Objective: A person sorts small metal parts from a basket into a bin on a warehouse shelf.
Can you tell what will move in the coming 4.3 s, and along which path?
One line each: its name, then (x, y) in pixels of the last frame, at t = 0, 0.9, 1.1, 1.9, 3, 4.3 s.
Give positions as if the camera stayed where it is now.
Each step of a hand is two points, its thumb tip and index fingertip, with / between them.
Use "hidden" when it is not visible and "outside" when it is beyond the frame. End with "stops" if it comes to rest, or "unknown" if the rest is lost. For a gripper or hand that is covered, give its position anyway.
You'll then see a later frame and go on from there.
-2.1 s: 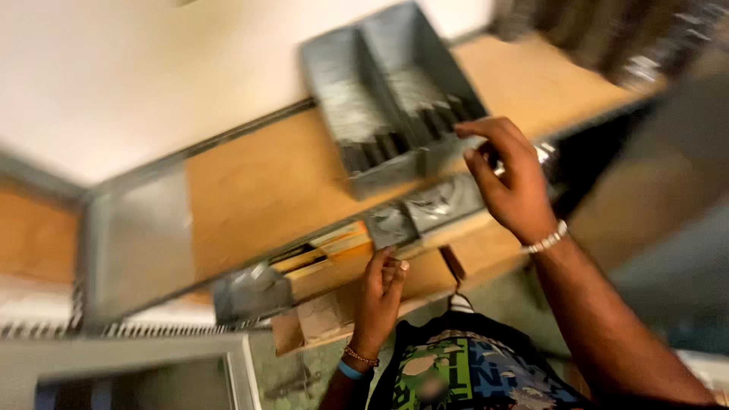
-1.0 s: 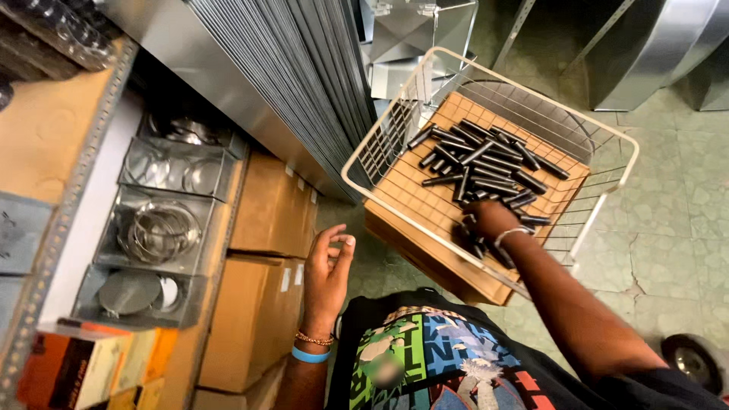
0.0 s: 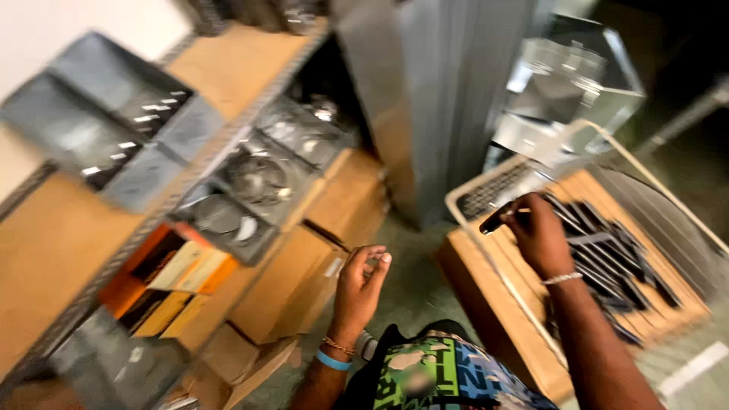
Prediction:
short black metal pipe: (497, 220) (130, 142) (131, 159) (147, 152) stops
short black metal pipe: hidden hidden hidden hidden (531, 240) (342, 103)
left hand: (386, 254)/(384, 250) (197, 275)/(206, 269) (176, 269)/(190, 263) (177, 245)/(188, 240) (450, 227)/(443, 209) (272, 239)/(267, 226)
right hand: (502, 218)/(512, 211) (81, 124)/(88, 111) (90, 142)/(97, 137) (110, 128)/(101, 125) (539, 254)/(529, 239) (339, 101)/(341, 67)

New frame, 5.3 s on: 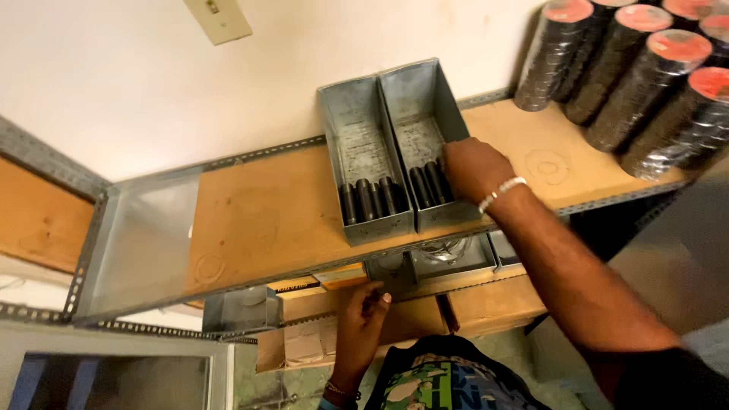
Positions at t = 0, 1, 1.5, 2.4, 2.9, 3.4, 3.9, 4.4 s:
short black metal pipe: hidden hidden hidden outside (603, 378) (458, 161) hidden hidden
left hand: (386, 297)/(384, 284) outside outside outside (437, 366)/(441, 355) (394, 313)/(399, 303) (392, 267)/(395, 261) (399, 268)/(402, 262)
right hand: (465, 171)/(458, 172) outside outside outside (620, 375)/(652, 347) (446, 144)/(454, 119) (415, 159)/(427, 165) (450, 155)/(444, 124)

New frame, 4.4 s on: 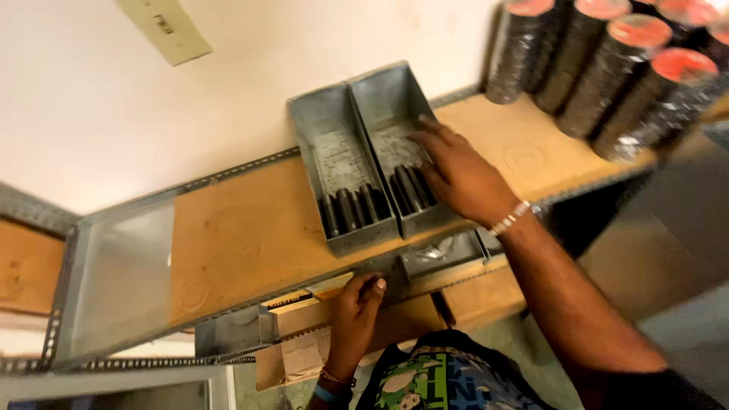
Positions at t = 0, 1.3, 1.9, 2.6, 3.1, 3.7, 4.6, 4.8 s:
short black metal pipe: hidden outside outside (613, 377) (464, 188) hidden hidden hidden
left hand: (382, 283)/(385, 275) outside outside (434, 337)/(421, 302) (405, 298)/(399, 276) (390, 273)/(386, 259) (515, 386)/(515, 356) outside/(560, 406)
right hand: (419, 165)/(411, 134) outside outside (612, 370)/(649, 343) (453, 185)/(455, 148) (414, 170)/(421, 165) outside outside

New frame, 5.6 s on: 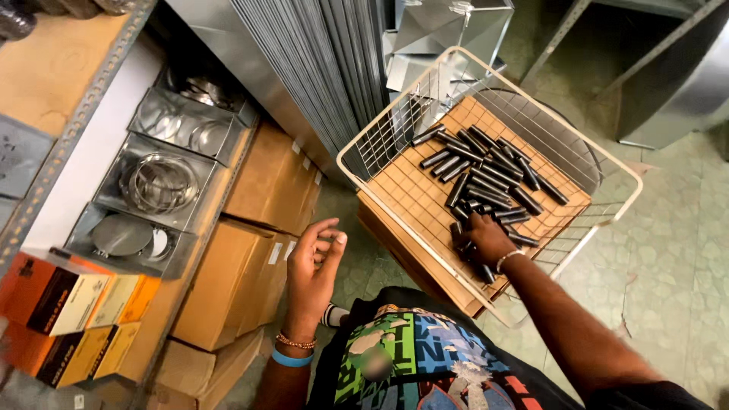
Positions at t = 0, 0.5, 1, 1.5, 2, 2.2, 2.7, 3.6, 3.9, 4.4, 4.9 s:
short black metal pipe: hidden (459, 204) (299, 151) outside outside outside hidden hidden hidden hidden hidden
short black metal pipe: hidden hidden hidden hidden hidden hidden hidden hidden hidden (456, 225) (409, 147)
left hand: (339, 237)/(336, 225) (313, 233)/(312, 221) (183, 244)/(185, 229) (79, 261)/(85, 247) (20, 241)/(26, 238) (4, 238)/(18, 237) (21, 244)/(27, 236) (249, 192)/(247, 171) (326, 200)/(324, 186) (350, 219)/(348, 211) (247, 227)/(250, 220)
right hand: (468, 257)/(460, 246) (450, 213)/(451, 198) (300, 143)/(301, 114) outside outside outside outside (442, 171)/(451, 152) (481, 230)/(485, 222) (453, 235)/(465, 235) (404, 157)/(407, 144)

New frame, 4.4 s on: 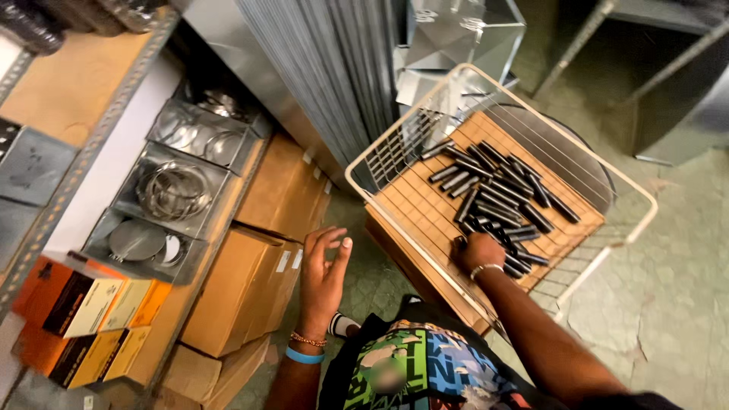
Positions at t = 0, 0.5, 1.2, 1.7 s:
short black metal pipe: (460, 244) (410, 168) outside hidden
left hand: (349, 240)/(348, 231) (248, 246)/(252, 238) (53, 323)/(76, 306) outside/(18, 308)
right hand: (457, 254)/(469, 253) (406, 178)/(409, 165) outside outside

